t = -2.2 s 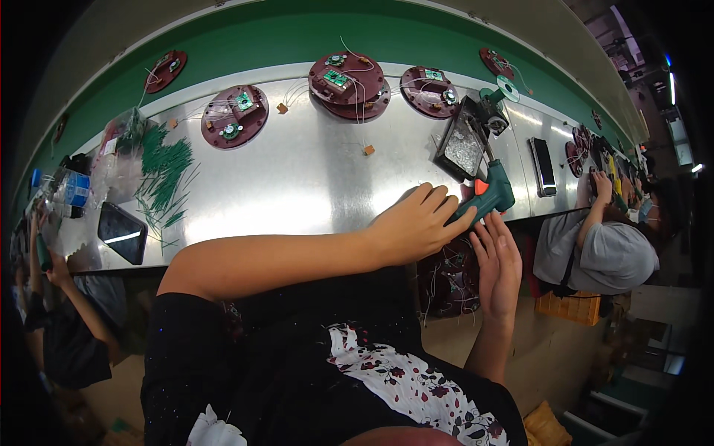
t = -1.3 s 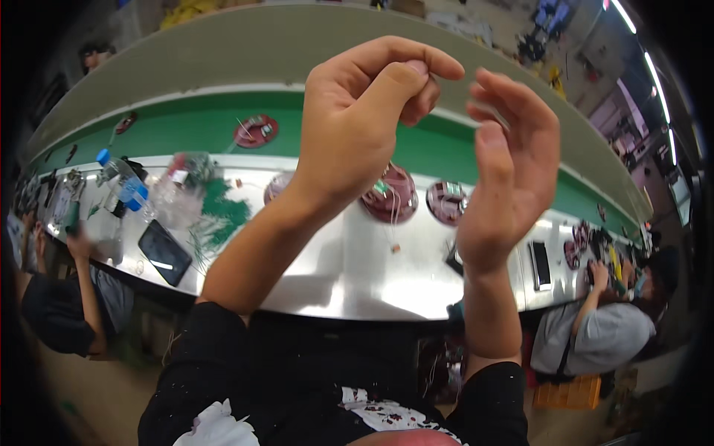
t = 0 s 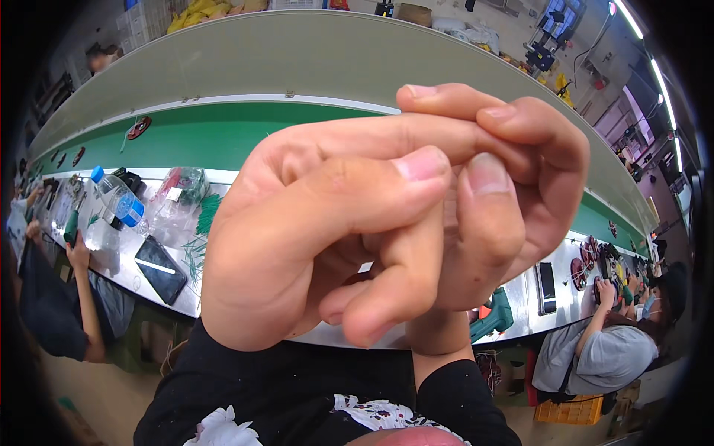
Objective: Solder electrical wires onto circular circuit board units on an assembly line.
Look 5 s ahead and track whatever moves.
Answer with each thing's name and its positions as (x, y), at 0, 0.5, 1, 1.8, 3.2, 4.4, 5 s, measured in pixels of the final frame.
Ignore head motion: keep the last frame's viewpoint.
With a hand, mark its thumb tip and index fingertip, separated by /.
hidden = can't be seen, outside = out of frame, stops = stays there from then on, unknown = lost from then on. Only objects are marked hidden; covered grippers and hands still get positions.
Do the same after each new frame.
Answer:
left hand: (391, 121)/(470, 156) (388, 120)/(462, 140) (406, 117)/(468, 118) (460, 116)/(473, 38) (293, 86)/(348, 58) (365, 146)/(393, 170) (353, 51)/(393, 79)
right hand: (484, 162)/(504, 93) (458, 139)/(490, 86) (467, 144)/(467, 60) (379, 93)/(406, 25) (291, 77)/(303, 88) (359, 162)/(315, 172) (381, 55)/(349, 35)

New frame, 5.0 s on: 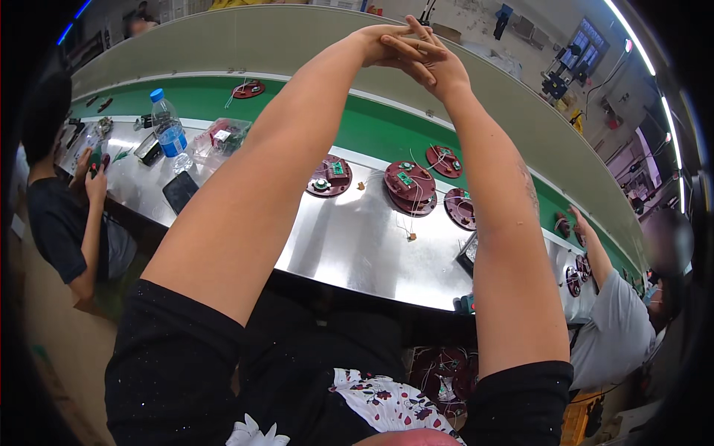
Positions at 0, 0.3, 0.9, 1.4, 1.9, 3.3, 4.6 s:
maroon circuit board disc: (249, 89) (259, 89) (275, 90) (285, 91) (322, 82) (170, 303) hidden
maroon circuit board disc: (444, 161) (444, 161) (444, 161) (438, 136) (442, 136) hidden hidden
left hand: (403, 55)/(431, 82) (290, 49)/(277, 46) (275, 102)/(268, 94) (291, 101)/(274, 77) (342, 79)/(321, 82) (170, 299)/(180, 299) (241, 362)/(241, 372)
right hand: (424, 62)/(401, 42) (501, 130)/(513, 132) (444, 168)/(469, 174) (450, 177)/(481, 180) (456, 174)/(485, 172) (336, 176)/(304, 154) (324, 250)/(348, 236)

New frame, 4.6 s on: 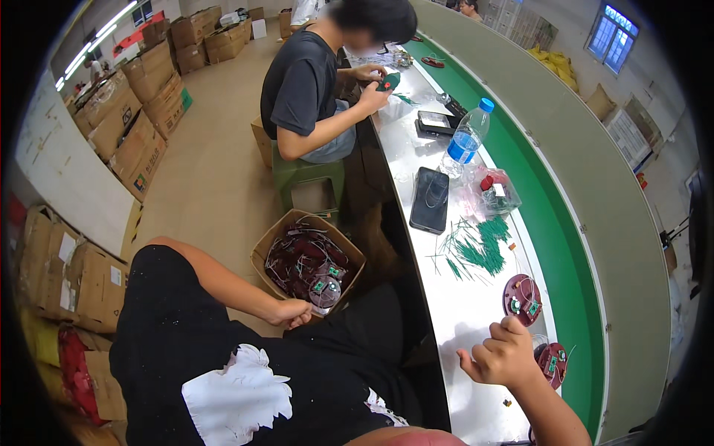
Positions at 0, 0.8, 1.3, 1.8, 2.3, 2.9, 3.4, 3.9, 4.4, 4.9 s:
left hand: (312, 312)/(303, 316) (256, 354)/(255, 352) (267, 320)/(272, 316) (295, 301)/(304, 301) (321, 323)/(328, 331) (323, 325)/(327, 328) (359, 334)/(353, 328) (377, 347)/(371, 341) (392, 350)/(387, 345) (407, 353)/(404, 349)
right hand: (468, 348)/(491, 360) (443, 373)/(475, 381) (461, 394)/(490, 408) outside outside outside outside outside outside outside

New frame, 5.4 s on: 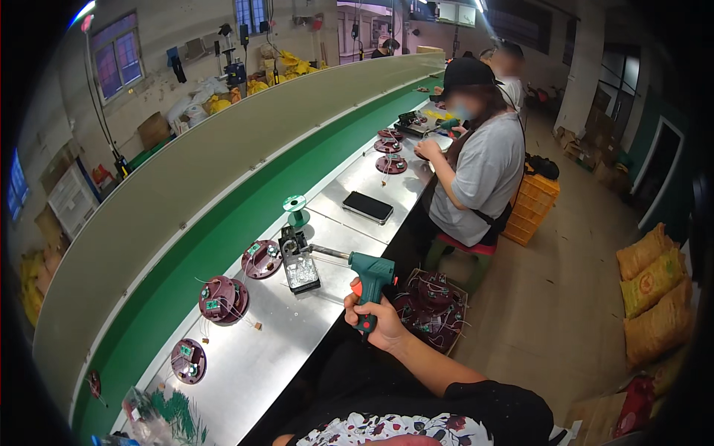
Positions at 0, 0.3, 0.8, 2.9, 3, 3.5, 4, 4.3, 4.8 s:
green soldering gun: (371, 271) (355, 286) (330, 297) (315, 297) (314, 298) (318, 299) (322, 301) (321, 301) (309, 304)
maroon circuit board disc: (189, 361) (189, 361) (189, 361) (244, 379) stops
left hand: (294, 399)/(295, 400) (302, 402)/(303, 402) (321, 445)/(323, 445) (260, 397)/(211, 371) (247, 391)/(212, 372) (207, 399)/(213, 398) (213, 407)/(214, 407) (214, 412)/(214, 412) (213, 414)/(213, 414)
right hand: (360, 304)/(353, 287) (349, 312)/(341, 304) (347, 311)/(336, 301) (312, 321)/(303, 316) (310, 321)/(301, 316) (313, 322)/(303, 317) (317, 322)/(307, 317) (318, 325)/(308, 318) (312, 331)/(304, 324)

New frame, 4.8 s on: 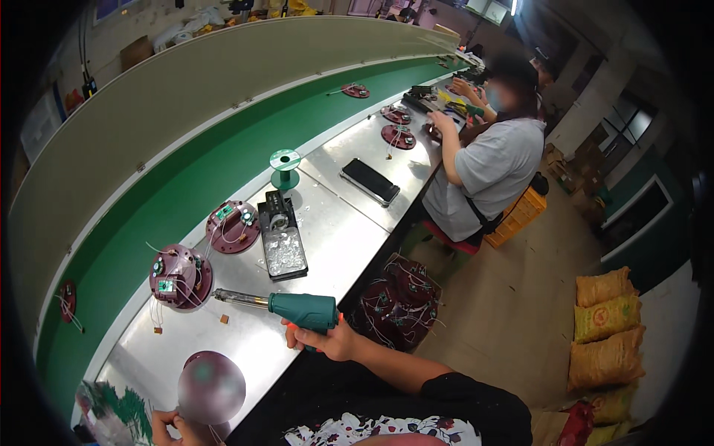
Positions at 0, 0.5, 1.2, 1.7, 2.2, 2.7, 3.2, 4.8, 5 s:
green soldering gun: (303, 310) (306, 302) (304, 305) (318, 298) (326, 291) (328, 289) (329, 285) (319, 280) (324, 283)
maroon circuit board disc: (212, 386) (212, 386) (212, 386) (211, 384) (217, 365) stops
maroon circuit board disc: (68, 301) (68, 301) (68, 301) (68, 301) (68, 301) (96, 253) (124, 237) hidden hidden
left hand: (174, 418)/(174, 418) (185, 412)/(185, 412) (200, 416)/(185, 401) (227, 409)/(189, 381) (221, 388)/(175, 368) (113, 245)/(87, 247) (141, 239)/(112, 215) outside outside
right hand: (296, 335)/(285, 323) (298, 326)/(285, 317) (296, 328)/(284, 320) (301, 324)/(292, 318) (320, 309)/(303, 298) (321, 308)/(307, 299) (321, 304)/(306, 296) (336, 303)/(316, 303) (317, 299)/(302, 292)

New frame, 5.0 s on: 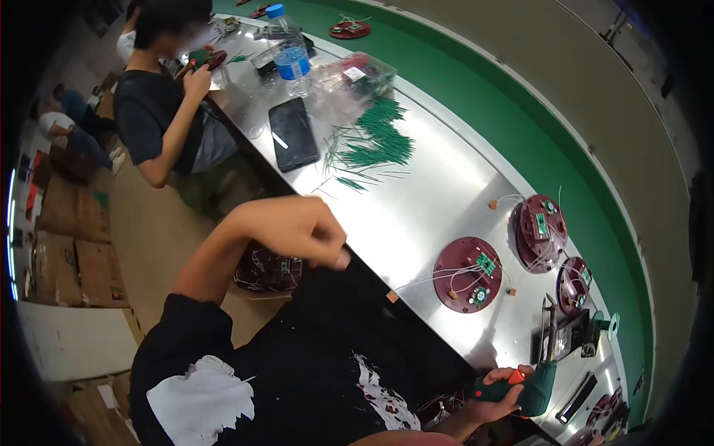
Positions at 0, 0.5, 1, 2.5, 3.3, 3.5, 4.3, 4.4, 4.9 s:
green soldering gun: (535, 388) (535, 389) (532, 387) (508, 364) (516, 369) (542, 391) (581, 392) (573, 391) (544, 405)
short green wire: hidden hidden hidden (493, 266) (494, 265) (492, 274) (490, 270) (500, 270) (497, 287)
left hand: (344, 264)/(325, 263) (400, 169)/(398, 163) (429, 194)/(426, 187) (489, 265)/(500, 255) (491, 265)/(499, 255) (488, 271)/(497, 261) (483, 271)/(480, 262) (494, 271)/(491, 263) (500, 287)/(494, 278)
right hand: (525, 384)/(525, 363) (522, 386)/(523, 365) (520, 387)/(520, 364) (490, 371)/(493, 349) (505, 376)/(496, 352) (534, 401)/(524, 366) (568, 415)/(566, 365) (561, 411)/(556, 365) (534, 421)/(532, 379)

